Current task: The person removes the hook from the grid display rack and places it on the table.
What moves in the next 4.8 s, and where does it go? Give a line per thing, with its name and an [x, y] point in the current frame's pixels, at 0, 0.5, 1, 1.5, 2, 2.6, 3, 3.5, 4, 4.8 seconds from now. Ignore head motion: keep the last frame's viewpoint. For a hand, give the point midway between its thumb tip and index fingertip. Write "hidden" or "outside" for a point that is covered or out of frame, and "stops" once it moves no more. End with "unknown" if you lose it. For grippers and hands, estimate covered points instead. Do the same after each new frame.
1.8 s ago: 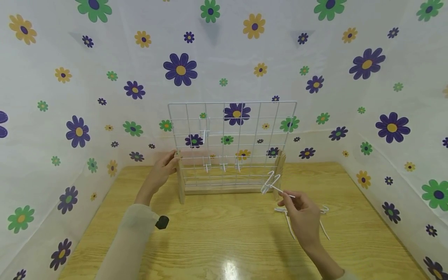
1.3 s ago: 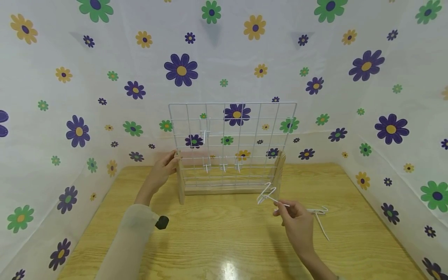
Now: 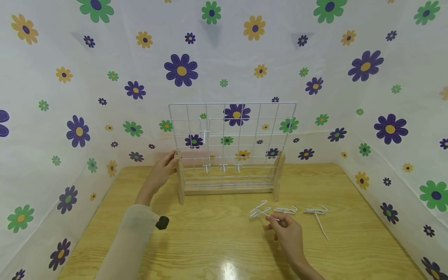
right hand: [269, 215] [266, 217] [264, 217] [262, 221] [261, 225] [263, 226] [263, 209] [253, 184] [237, 168] [214, 149]

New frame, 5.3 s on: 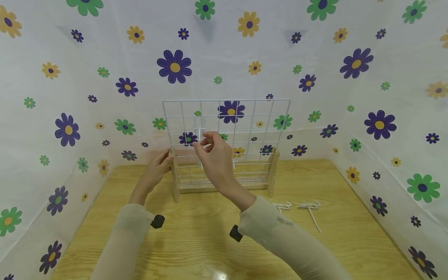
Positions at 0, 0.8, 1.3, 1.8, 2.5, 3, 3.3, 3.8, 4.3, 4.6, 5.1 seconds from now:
long white wire hook: [199, 130] [201, 130] [207, 122] [214, 129] [239, 156] [242, 176] [241, 185] [240, 197] [236, 206] [233, 210] [232, 212]
right hand: [200, 139] [204, 135] [214, 127] [223, 136] [248, 162] [251, 181] [248, 189] [246, 201] [240, 209] [238, 212] [238, 214]

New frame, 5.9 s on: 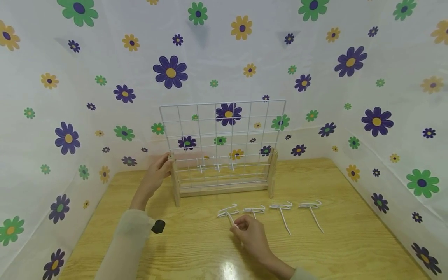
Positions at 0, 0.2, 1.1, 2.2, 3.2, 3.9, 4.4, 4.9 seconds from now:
right hand: [233, 224] [233, 225] [231, 233] [236, 204] [234, 172] [232, 168] [235, 167] [237, 165]

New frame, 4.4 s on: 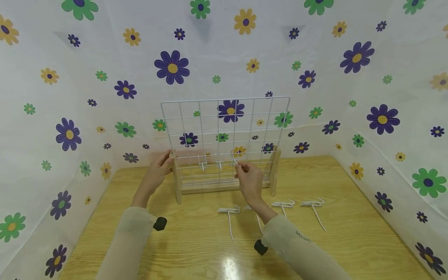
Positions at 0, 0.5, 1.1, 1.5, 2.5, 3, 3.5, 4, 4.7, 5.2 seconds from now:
short white wire hook: [235, 161] [237, 159] [242, 163] [258, 171] [296, 190] [305, 204] [306, 214] [306, 221] [307, 225] [308, 227]
right hand: [237, 164] [239, 163] [247, 168] [263, 175] [300, 196] [308, 207] [309, 215] [311, 220] [310, 223] [313, 226]

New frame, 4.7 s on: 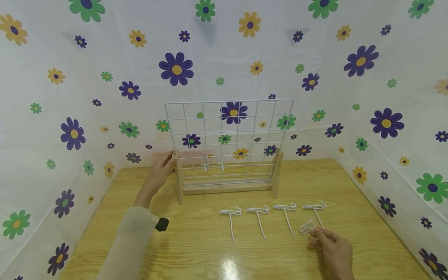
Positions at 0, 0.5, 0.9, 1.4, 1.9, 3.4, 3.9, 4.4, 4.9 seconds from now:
right hand: [313, 227] [316, 230] [316, 233] [314, 239] [313, 240] [283, 206] [260, 192] [246, 179] [236, 173]

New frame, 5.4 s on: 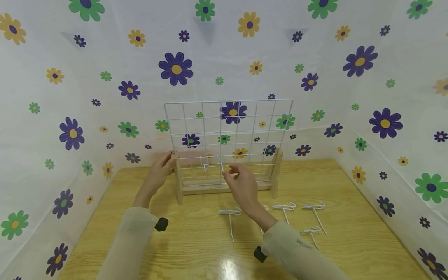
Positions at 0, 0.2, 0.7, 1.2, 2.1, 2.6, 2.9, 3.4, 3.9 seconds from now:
short white wire hook: [222, 164] [222, 164] [221, 164] [222, 163] [228, 157] [238, 158] [247, 162] [261, 171] [273, 178]
right hand: [227, 170] [223, 169] [222, 169] [224, 166] [232, 161] [242, 162] [252, 167] [267, 177] [279, 184]

